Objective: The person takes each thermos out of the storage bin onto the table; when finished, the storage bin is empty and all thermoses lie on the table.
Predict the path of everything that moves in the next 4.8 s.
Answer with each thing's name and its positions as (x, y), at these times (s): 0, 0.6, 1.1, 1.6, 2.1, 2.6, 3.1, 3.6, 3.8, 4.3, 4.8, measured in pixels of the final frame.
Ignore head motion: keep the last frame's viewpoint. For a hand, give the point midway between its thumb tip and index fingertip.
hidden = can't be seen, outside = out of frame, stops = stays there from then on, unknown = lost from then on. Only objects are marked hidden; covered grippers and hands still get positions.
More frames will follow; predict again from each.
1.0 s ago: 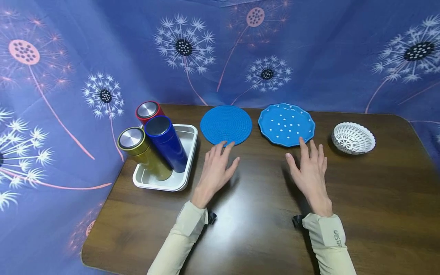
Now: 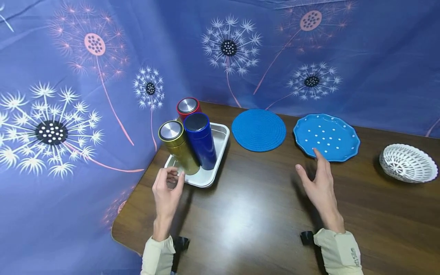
blue thermos: (201, 141) (201, 141) (201, 141) (201, 141) (201, 141) (201, 141) (201, 142) (206, 137) (212, 132) (267, 131) (325, 150)
left hand: (183, 172) (169, 165) (170, 164) (170, 164) (170, 164) stops
right hand: (313, 157) (304, 157) (279, 153) (242, 146) (218, 139) (208, 137) (206, 139) (210, 134) (217, 130) (272, 133) (332, 152)

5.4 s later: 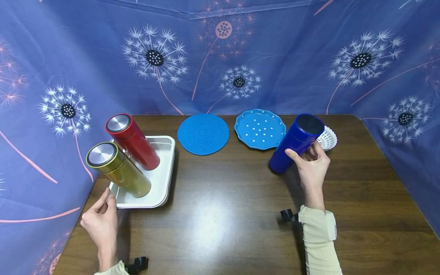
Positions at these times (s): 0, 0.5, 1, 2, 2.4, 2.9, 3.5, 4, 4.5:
right hand: (301, 143) (303, 143) (302, 142) (267, 161) (219, 162) (164, 160) (128, 164) (119, 166) (117, 168)

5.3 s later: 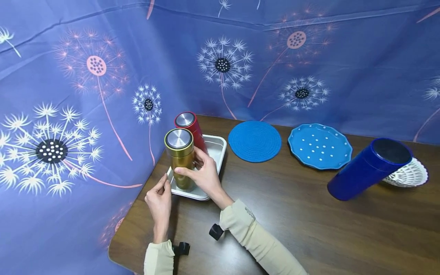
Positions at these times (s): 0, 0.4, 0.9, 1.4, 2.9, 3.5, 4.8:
gold thermos: (181, 158) (206, 147) (268, 143) (302, 153) (312, 159) stops
right hand: (184, 158) (209, 151) (271, 146) (306, 154) (316, 159) (325, 168) (214, 142)

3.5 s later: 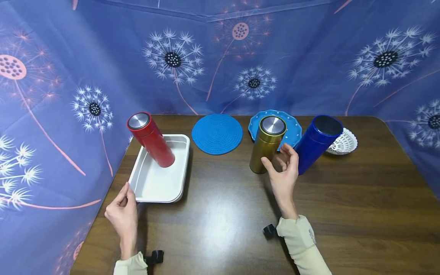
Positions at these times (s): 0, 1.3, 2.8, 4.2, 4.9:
red thermos: (152, 141) (152, 141) (146, 140) (211, 126) (224, 143)
right hand: (278, 152) (173, 141) (149, 133) (215, 120) (227, 138)

